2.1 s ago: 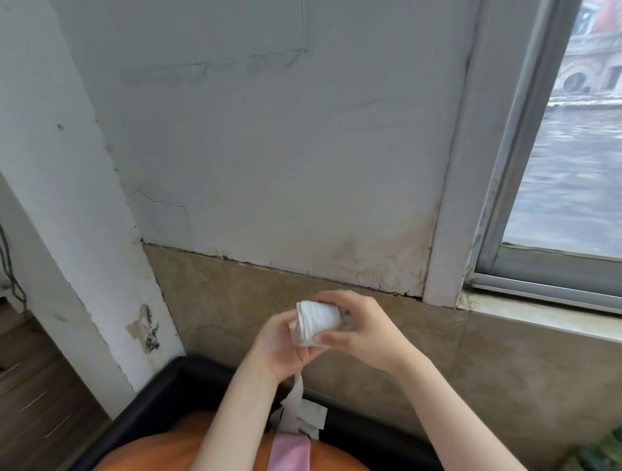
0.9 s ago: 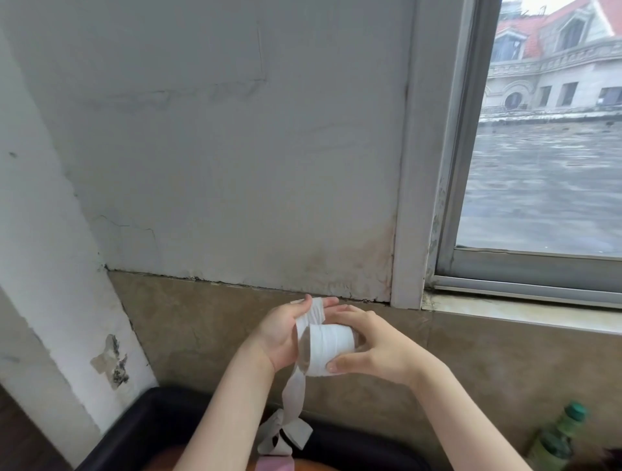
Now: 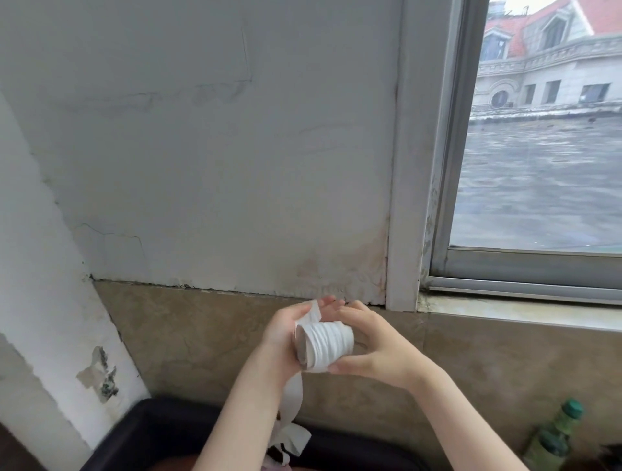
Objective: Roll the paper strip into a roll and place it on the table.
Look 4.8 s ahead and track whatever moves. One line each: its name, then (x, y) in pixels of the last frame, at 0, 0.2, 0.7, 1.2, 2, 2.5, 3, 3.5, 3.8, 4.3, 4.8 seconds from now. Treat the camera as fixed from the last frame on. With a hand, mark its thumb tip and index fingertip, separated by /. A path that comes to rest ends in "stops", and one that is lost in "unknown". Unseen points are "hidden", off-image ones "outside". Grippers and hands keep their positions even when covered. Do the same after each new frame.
white paper strip roll: (324, 346) (329, 341) (327, 326) (333, 329) (333, 341) (330, 333) (329, 323) (333, 353) (344, 337) (338, 328) (342, 342)
left hand: (315, 301)/(339, 300) (319, 278)/(352, 299) (327, 296)/(340, 300) (328, 281)/(358, 305) (321, 291)/(360, 305) (323, 302)/(350, 303) (315, 290)/(345, 298) (332, 299)/(360, 323) (354, 312)/(372, 315) (330, 292)/(353, 305) (330, 289)/(366, 315)
right hand: (324, 367)/(312, 323) (329, 351)/(318, 319) (327, 358)/(318, 298) (329, 333)/(321, 313) (338, 337)/(329, 326) (332, 318)/(320, 299) (322, 358)/(320, 299) (336, 367)/(323, 332) (342, 322)/(348, 314) (339, 347)/(332, 299) (340, 330)/(342, 329)

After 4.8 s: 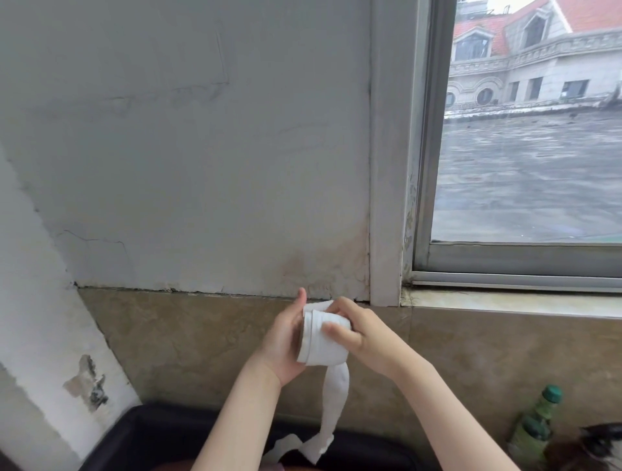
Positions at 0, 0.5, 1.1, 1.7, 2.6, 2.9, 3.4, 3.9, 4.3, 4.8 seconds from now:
white paper strip roll: (324, 338) (316, 313) (326, 337) (318, 317) (326, 315) (321, 329) (328, 339) (322, 343) (302, 333) (319, 306)
left hand: (312, 286)/(348, 311) (312, 287)/(329, 291) (321, 305)/(343, 317) (309, 287)/(331, 300) (311, 288)/(337, 292) (298, 291)/(313, 292) (297, 311)/(307, 310) (272, 284)/(295, 300) (256, 272)/(273, 276) (298, 306)/(313, 310)
right hand: (320, 326)/(325, 325) (318, 349)/(318, 286) (325, 337)/(322, 328) (315, 345)/(314, 289) (329, 328)/(320, 301) (327, 338)/(318, 320) (337, 349)/(325, 329) (331, 355)/(319, 336) (307, 347)/(304, 325) (319, 326)/(324, 295)

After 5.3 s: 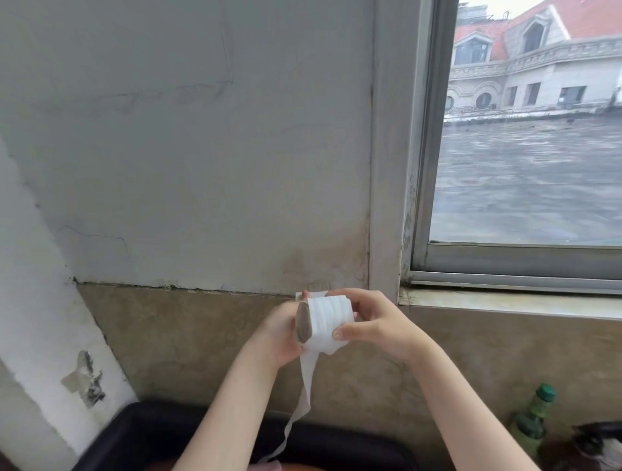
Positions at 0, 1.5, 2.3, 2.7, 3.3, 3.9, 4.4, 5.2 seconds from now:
white paper strip roll: (324, 322) (314, 306) (317, 313) (317, 313) (324, 345) (319, 325) (322, 332) (323, 324)
left hand: (317, 291)/(340, 304) (308, 281)/(324, 288) (326, 295)/(329, 297) (308, 284)/(331, 293) (311, 290)/(335, 296) (319, 292)/(332, 301) (309, 280)/(342, 300) (301, 276)/(337, 296)
right hand: (332, 335)/(317, 308) (328, 311)/(332, 311) (333, 310)/(339, 313) (318, 339)/(312, 289) (322, 356)/(309, 332) (317, 350)/(309, 292) (322, 323)/(312, 319) (322, 353)/(321, 303)

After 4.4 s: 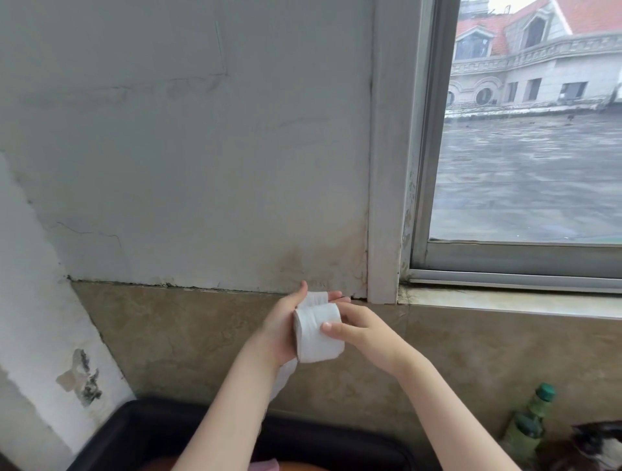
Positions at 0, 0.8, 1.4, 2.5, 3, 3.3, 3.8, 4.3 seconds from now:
white paper strip roll: (319, 332) (320, 325) (319, 316) (327, 311) (329, 337) (330, 326) (334, 326) (332, 319)
left hand: (307, 279)/(340, 300) (298, 275)/(335, 295) (314, 275)/(342, 295) (318, 272)/(346, 289) (317, 276)/(353, 297) (338, 287)/(355, 298) (320, 285)/(350, 295) (329, 277)/(355, 293)
right hand: (319, 324)/(309, 319) (319, 355)/(318, 303) (316, 329)/(324, 286) (319, 351)/(318, 287) (330, 335)/(320, 322) (330, 302)/(334, 295) (331, 341)/(323, 303) (336, 312)/(342, 291)

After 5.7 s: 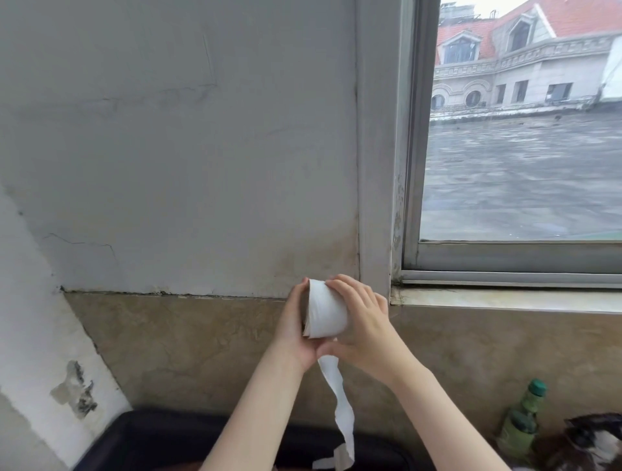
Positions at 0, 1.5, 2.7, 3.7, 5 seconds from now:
white paper strip roll: (325, 309) (321, 326) (328, 320) (332, 301) (335, 296)
left hand: (316, 278)/(342, 292) (301, 302)/(331, 300) (321, 297)/(342, 301) (322, 280)/(342, 289) (319, 269)/(357, 280)
right hand: (310, 345)/(322, 285) (319, 335)/(314, 301) (330, 342)/(324, 295) (332, 324)/(330, 282) (326, 335)/(327, 272)

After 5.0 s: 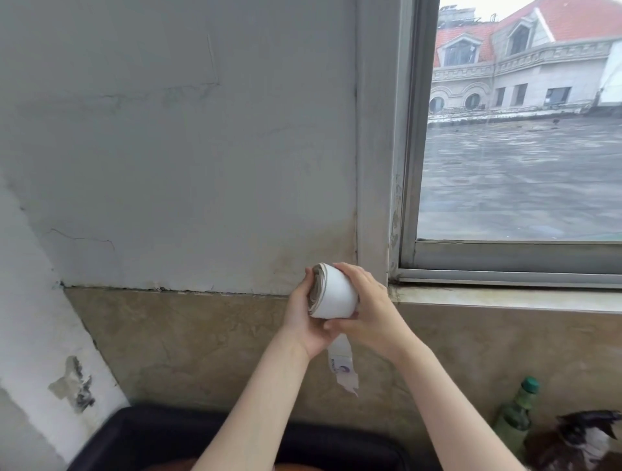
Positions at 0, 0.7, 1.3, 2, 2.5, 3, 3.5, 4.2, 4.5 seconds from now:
white paper strip roll: (332, 291) (332, 313) (335, 324) (331, 305) (335, 315) (339, 319) (330, 316) (341, 353) (327, 344)
left hand: (317, 265)/(354, 277) (322, 287)/(344, 292) (328, 297)/(347, 308) (317, 270)/(349, 288) (351, 299)/(353, 302) (352, 299)/(354, 302) (338, 299)/(346, 302) (365, 345)/(371, 331) (347, 343)/(348, 335)
right hand: (323, 330)/(325, 268) (334, 328)/(328, 283) (342, 346)/(329, 301) (326, 333)/(326, 278) (338, 344)/(328, 282) (342, 297)/(346, 271) (334, 341)/(323, 293) (340, 286)/(322, 298) (335, 316)/(341, 314)

